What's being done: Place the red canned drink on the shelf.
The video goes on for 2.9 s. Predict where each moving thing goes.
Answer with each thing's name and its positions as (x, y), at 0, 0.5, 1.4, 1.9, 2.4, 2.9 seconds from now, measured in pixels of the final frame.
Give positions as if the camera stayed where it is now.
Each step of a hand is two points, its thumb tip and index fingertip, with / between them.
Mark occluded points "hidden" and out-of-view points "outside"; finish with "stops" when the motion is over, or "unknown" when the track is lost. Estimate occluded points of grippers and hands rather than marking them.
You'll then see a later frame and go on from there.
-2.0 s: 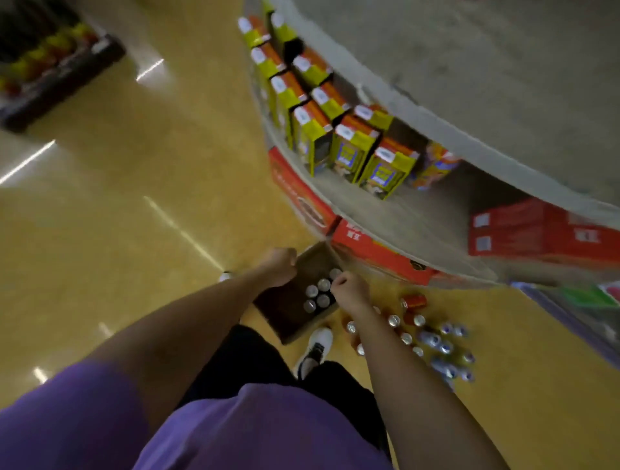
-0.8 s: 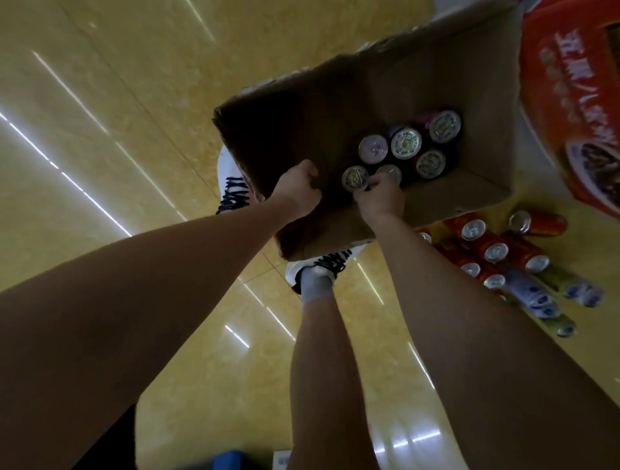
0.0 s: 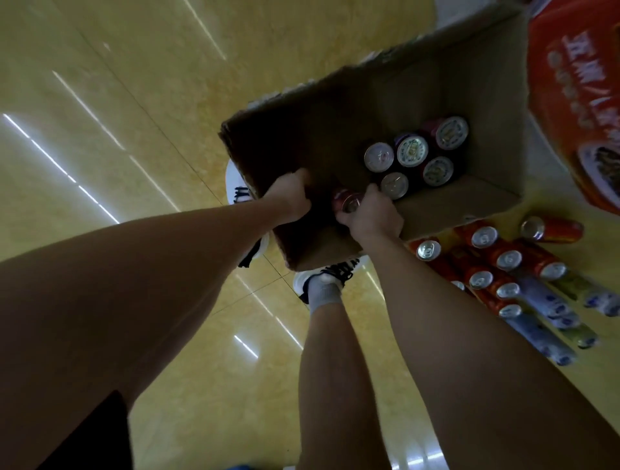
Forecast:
pink milk drink can: (347, 202) (354, 183) hidden hidden hidden hidden
left hand: (303, 197)/(306, 177) (256, 226)/(294, 123) unknown
right hand: (337, 214)/(364, 196) (368, 245)/(387, 140) unknown

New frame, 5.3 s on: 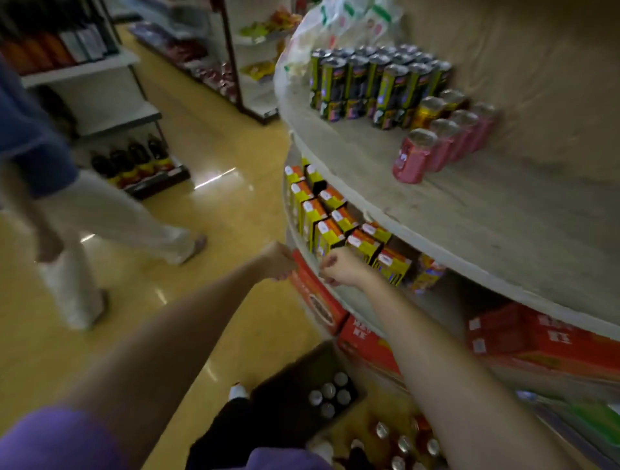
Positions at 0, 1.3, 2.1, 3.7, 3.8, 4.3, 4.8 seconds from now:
gold drink can: (315, 397) (315, 397) (310, 409) (339, 192) (356, 176) (372, 150) (361, 135)
left hand: (292, 266)/(292, 269) (297, 405)/(295, 402) (293, 411)/(291, 404) (331, 220)/(341, 186) (349, 210)/(365, 171) (376, 159)/(382, 136) (355, 141)/(374, 122)
right hand: (321, 273)/(323, 278) (314, 401)/(317, 392) (308, 415)/(310, 395) (358, 223)/(355, 203) (359, 217)/(370, 193) (359, 175)/(376, 163) (351, 152)/(367, 148)

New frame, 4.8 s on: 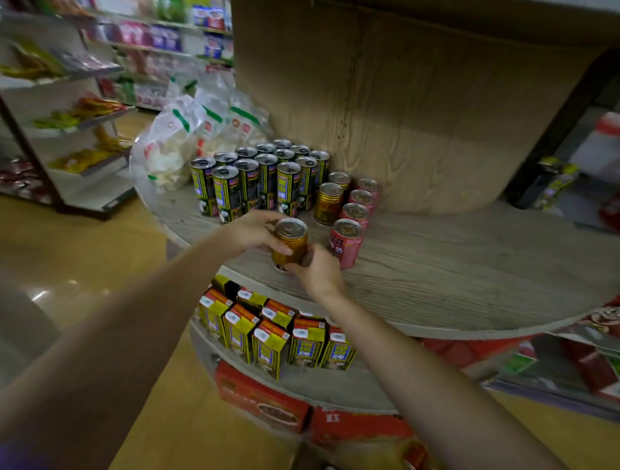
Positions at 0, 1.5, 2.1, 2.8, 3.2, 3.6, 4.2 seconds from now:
gold drink can: (289, 243) (316, 218) stops
left hand: (290, 254)/(297, 227) (321, 225)/(318, 209) (301, 228)/(299, 226) (335, 354)/(332, 361) (334, 466)/(342, 465) outside outside
right hand: (287, 264)/(299, 253) (308, 244)/(311, 238) (302, 255)/(305, 250) (386, 359)/(382, 357) (389, 455)/(387, 452) outside outside

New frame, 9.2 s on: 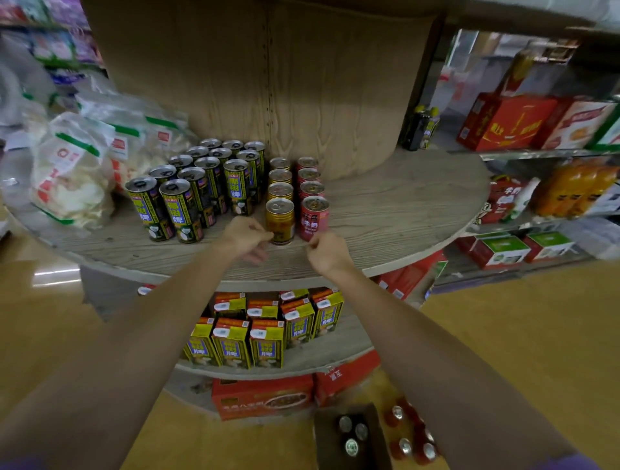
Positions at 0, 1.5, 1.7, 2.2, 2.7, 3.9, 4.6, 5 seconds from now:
red can with cartoon face: (352, 448) (352, 448) (352, 448) (352, 448) (353, 447) (383, 406) (417, 332) (399, 285)
left hand: (272, 236)/(267, 238) (376, 403)/(376, 402) (365, 410)/(366, 407) (354, 444)/(353, 440) (362, 459)/(354, 449) (393, 414)/(383, 401) (441, 322)/(421, 311) (435, 267)/(404, 263)
right hand: (308, 247)/(309, 251) (415, 418)/(408, 416) (399, 426)/(394, 425) (378, 456)/(376, 453) outside/(368, 466) (400, 418)/(394, 414) (428, 357)/(429, 331) (412, 314)/(397, 280)

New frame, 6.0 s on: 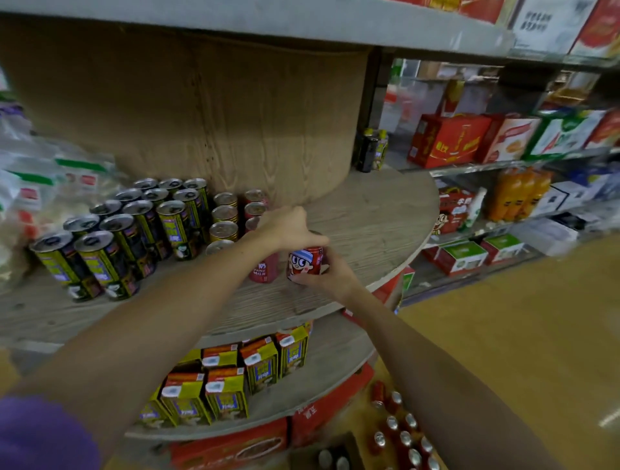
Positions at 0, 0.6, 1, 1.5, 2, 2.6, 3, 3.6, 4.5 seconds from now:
red can with cartoon face: (306, 260) (283, 276) (285, 275) (305, 238) (286, 218) (279, 210) stops
left hand: (330, 238)/(300, 236) (309, 257)/(273, 256) (313, 247)/(275, 247) (324, 226)/(308, 210) (304, 206)/(285, 196) (270, 199)/(278, 198) (287, 203)/(290, 198) (298, 312)/(307, 319) outside
right hand: (292, 278)/(309, 254) (290, 304)/(283, 272) (295, 298)/(291, 272) (321, 256)/(314, 234) (289, 229)/(293, 216) (282, 214)/(284, 208) (304, 218)/(305, 213) (324, 297)/(327, 293) outside

